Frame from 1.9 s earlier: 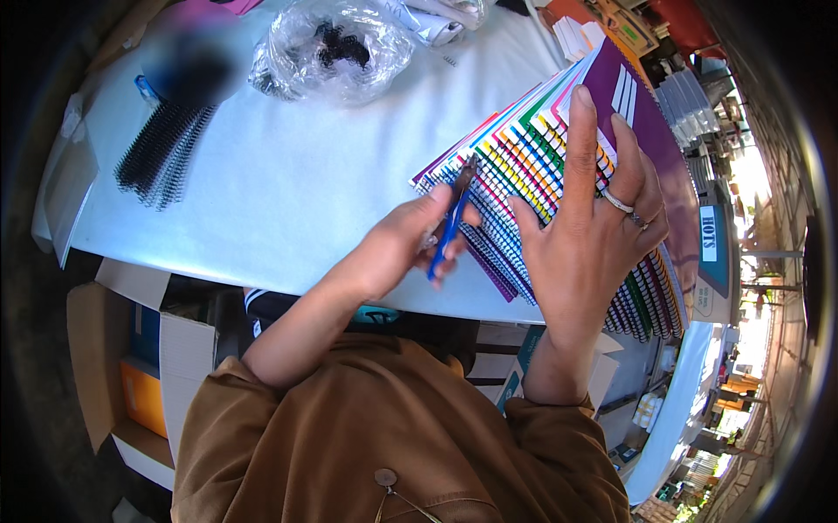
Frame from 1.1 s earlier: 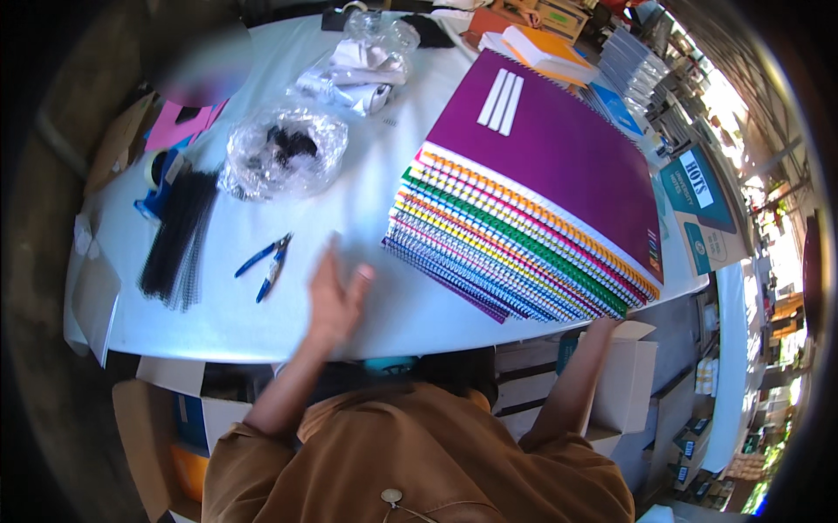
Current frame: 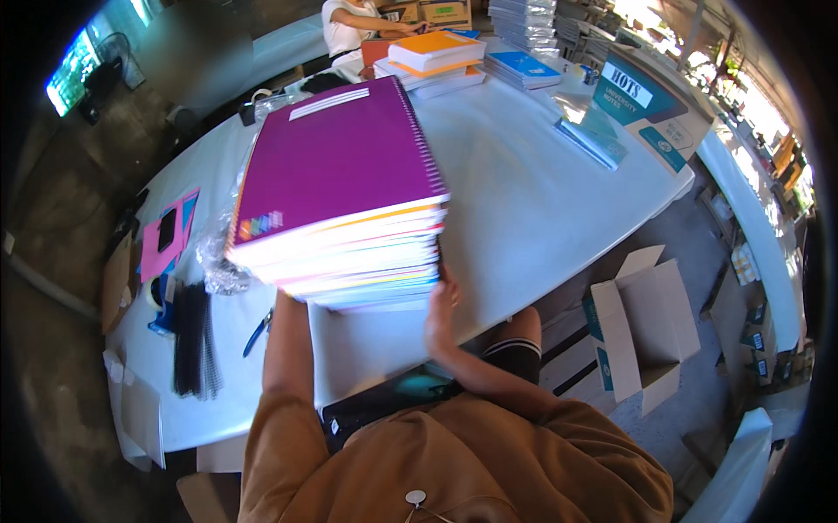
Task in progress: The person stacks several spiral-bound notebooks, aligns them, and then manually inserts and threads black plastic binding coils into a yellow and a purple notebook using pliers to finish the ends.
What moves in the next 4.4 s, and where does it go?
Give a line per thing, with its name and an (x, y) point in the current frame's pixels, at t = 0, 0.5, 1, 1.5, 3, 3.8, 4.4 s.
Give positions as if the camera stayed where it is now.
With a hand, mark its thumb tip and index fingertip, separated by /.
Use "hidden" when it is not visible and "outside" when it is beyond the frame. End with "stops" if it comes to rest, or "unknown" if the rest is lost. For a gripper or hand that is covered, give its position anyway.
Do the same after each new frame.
bundle of spiral notebooks: (338, 170) (304, 171) (363, 162) (396, 163) (513, 193) (474, 159) (438, 130)
left hand: (285, 233)/(308, 224) (182, 170)/(227, 190) (232, 180)/(276, 166) (330, 294)/(306, 175) (493, 251)/(455, 211) (457, 168)/(443, 183) (393, 309)/(365, 230)
right hand: (429, 288)/(443, 269) (428, 172)/(388, 182) (484, 139)/(460, 138) (476, 202)/(480, 170) (546, 235)/(556, 197) (501, 174)/(509, 171) (465, 137)/(462, 141)

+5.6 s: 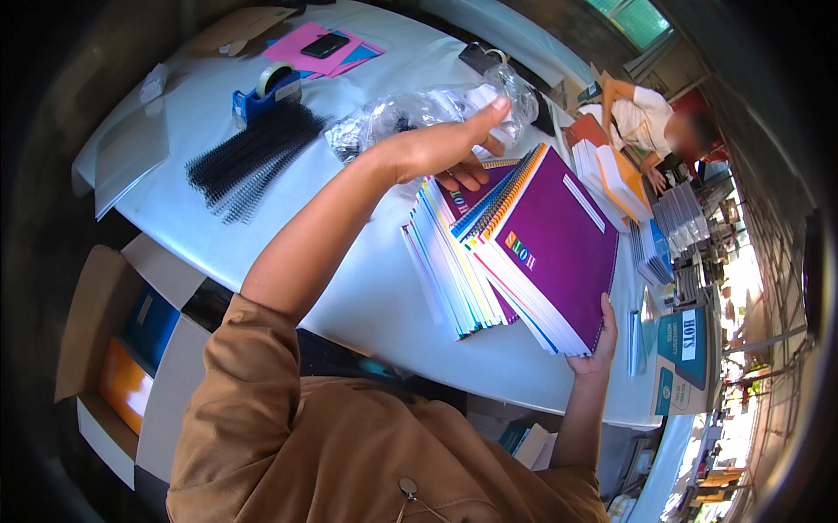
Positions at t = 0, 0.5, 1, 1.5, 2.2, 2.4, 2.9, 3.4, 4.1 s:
bundle of spiral notebooks: (547, 248) (559, 332) (628, 370) (573, 343) (629, 310) (654, 227) (592, 227) stops
bundle of spiral notebooks: (461, 216) (461, 216) (461, 216) (461, 216) (461, 216) (461, 216) (461, 216) (503, 231) (529, 259)
left hand: (502, 99)/(494, 154) (480, 347)/(545, 340) (614, 375)/(628, 322) (538, 360)/(538, 309) (681, 302)/(653, 238) (626, 352)/(621, 257) (341, 307)/(339, 303) (481, 315)/(517, 259) (493, 181)/(473, 208)
right hand: (606, 295)/(584, 281) (610, 395)/(599, 374) (625, 410)/(635, 403) (591, 389)/(607, 362) (663, 359)/(652, 334) (671, 265)/(664, 250) (606, 241)/(595, 255) (599, 249)/(572, 235) (576, 312)/(562, 301)

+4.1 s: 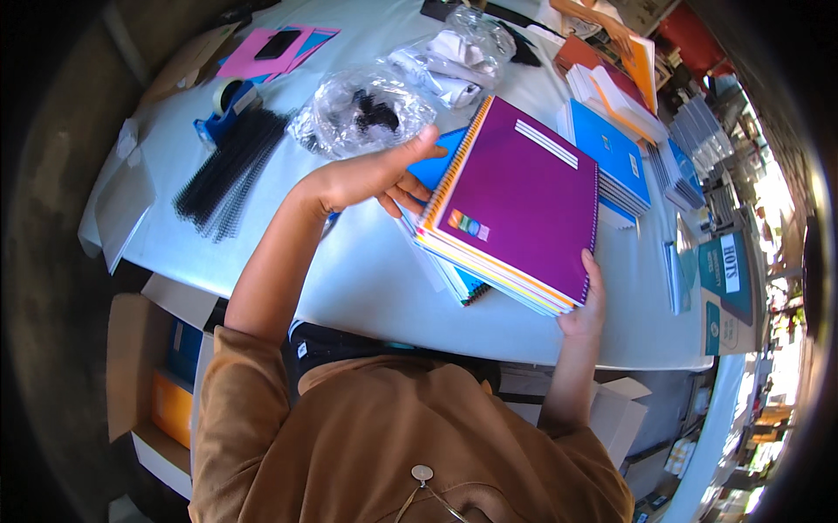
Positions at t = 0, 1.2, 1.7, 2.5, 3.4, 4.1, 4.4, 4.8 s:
bundle of spiral notebooks: (513, 203) (619, 294) (604, 256) (617, 149) stops
bundle of spiral notebooks: (439, 163) (439, 163) (439, 163) (439, 163) (509, 220) (522, 240) (520, 247) (515, 241)
left hand: (430, 126)/(439, 160) (603, 300)/(596, 239) (576, 307)/(573, 265) (576, 104)/(541, 108) (510, 210)/(460, 173) (504, 217)/(450, 189) (493, 222)/(450, 193) (508, 208)/(438, 191)
right hand: (590, 253)/(572, 243) (637, 334)/(643, 311) (603, 318)/(621, 295) (646, 168)/(643, 180) (556, 263)/(535, 251) (583, 288)/(563, 272) (579, 306)/(562, 286) (574, 293)/(555, 272)

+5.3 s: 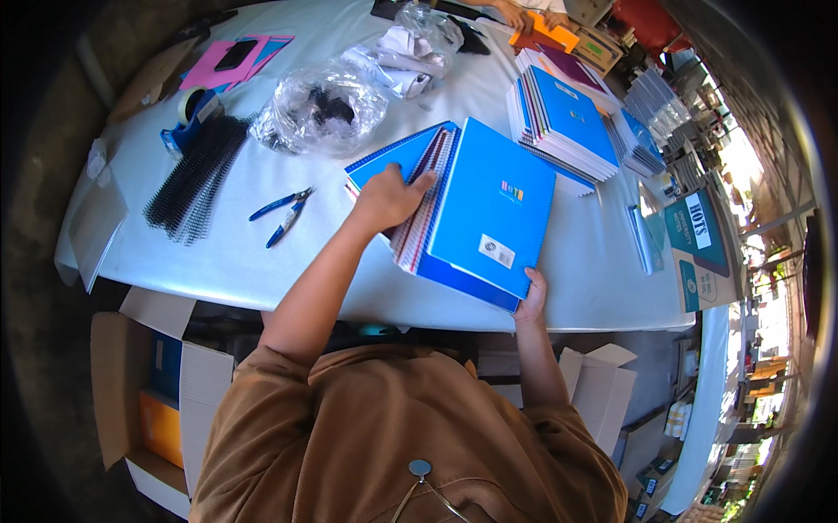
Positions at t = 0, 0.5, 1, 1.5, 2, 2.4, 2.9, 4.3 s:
bundle of spiral notebooks: (481, 213) (573, 241) (570, 353) (553, 354) (537, 370) (549, 359) (557, 248) (541, 251)
purple spiral notebook: hidden hidden (555, 295) (558, 284) (593, 239) (573, 292) hidden hidden
left hand: (433, 180)/(396, 174) (507, 296)/(500, 226) (505, 326)/(516, 276) (488, 268)/(494, 257) (523, 194)/(523, 182) (510, 268)/(508, 276) (540, 279)/(517, 215) (522, 285)/(507, 228)
right hand: (526, 266)/(510, 251) (555, 286)/(573, 252) (595, 312)/(601, 277) (615, 318)/(610, 287) (607, 308)/(610, 278) (603, 296)/(609, 268) (596, 275)/(603, 250) (587, 293)/(578, 268)

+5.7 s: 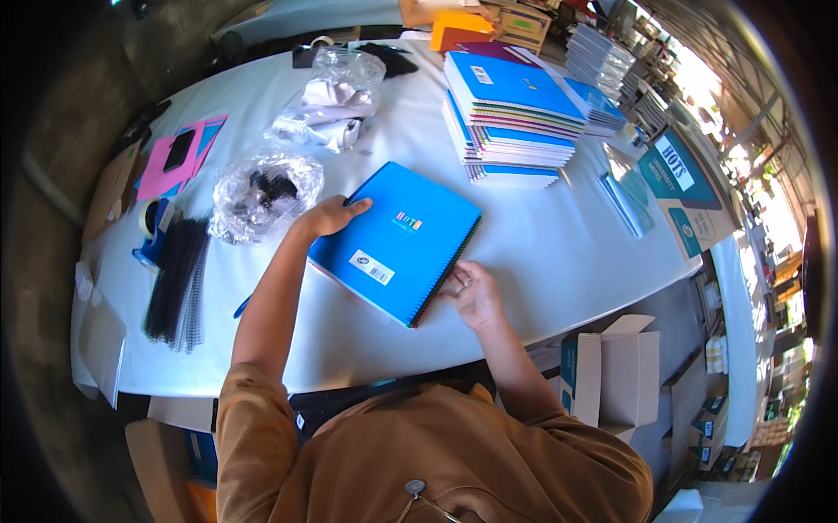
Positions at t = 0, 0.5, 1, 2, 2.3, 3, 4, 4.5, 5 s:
bundle of spiral notebooks: (395, 242) (404, 246) (502, 329) (467, 299) (470, 297) (474, 291) (488, 292) (483, 305) (483, 304)
left hand: (370, 201)/(344, 204) (384, 198)/(374, 220) (429, 352)/(412, 290) (398, 271)/(401, 259) (393, 293)/(384, 274) (388, 293)/(389, 282) (387, 317)/(397, 271) (429, 390)/(386, 257) (434, 323)/(390, 267)
right hand: (468, 258)/(462, 260) (473, 256)/(460, 255) (549, 287)/(531, 253) (583, 291)/(560, 256) (577, 303)/(557, 267) (572, 310)/(556, 270) (557, 321)/(551, 277) (548, 328)/(547, 284) (537, 332)/(539, 290)

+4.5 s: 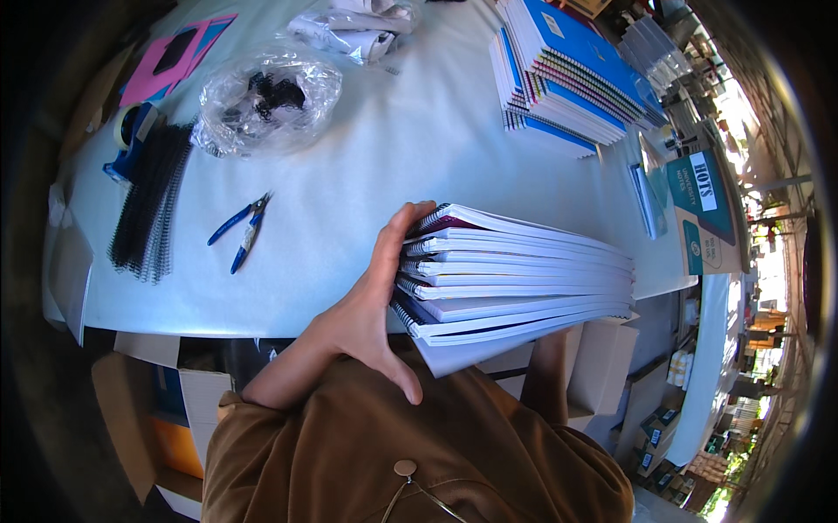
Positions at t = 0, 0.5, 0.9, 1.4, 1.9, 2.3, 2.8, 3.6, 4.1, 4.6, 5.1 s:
bundle of spiral notebooks: (511, 281) (508, 278) (504, 262) (476, 256) (486, 224) (483, 226) (467, 219) (490, 230) (654, 78) (595, 43) (593, 39)
left hand: (436, 373)/(414, 203) (451, 290)/(415, 216) (418, 290)/(404, 233) (396, 278)/(396, 249) (416, 278)/(411, 226) (409, 285)/(403, 237) (408, 288)/(402, 243) (405, 286)/(397, 231) (583, 149)/(552, 60) (601, 40)/(551, 31) (417, 130)/(388, 111)
right hand: (560, 312)/(568, 264) (546, 313)/(557, 268) (499, 296)/(515, 262) (479, 289)/(499, 251) (482, 284)/(510, 244) (478, 297)/(505, 244) (472, 301)/(496, 246) (481, 295)/(492, 267) (654, 181)/(685, 163) (632, 70)/(634, 92) (624, 167)/(639, 164)

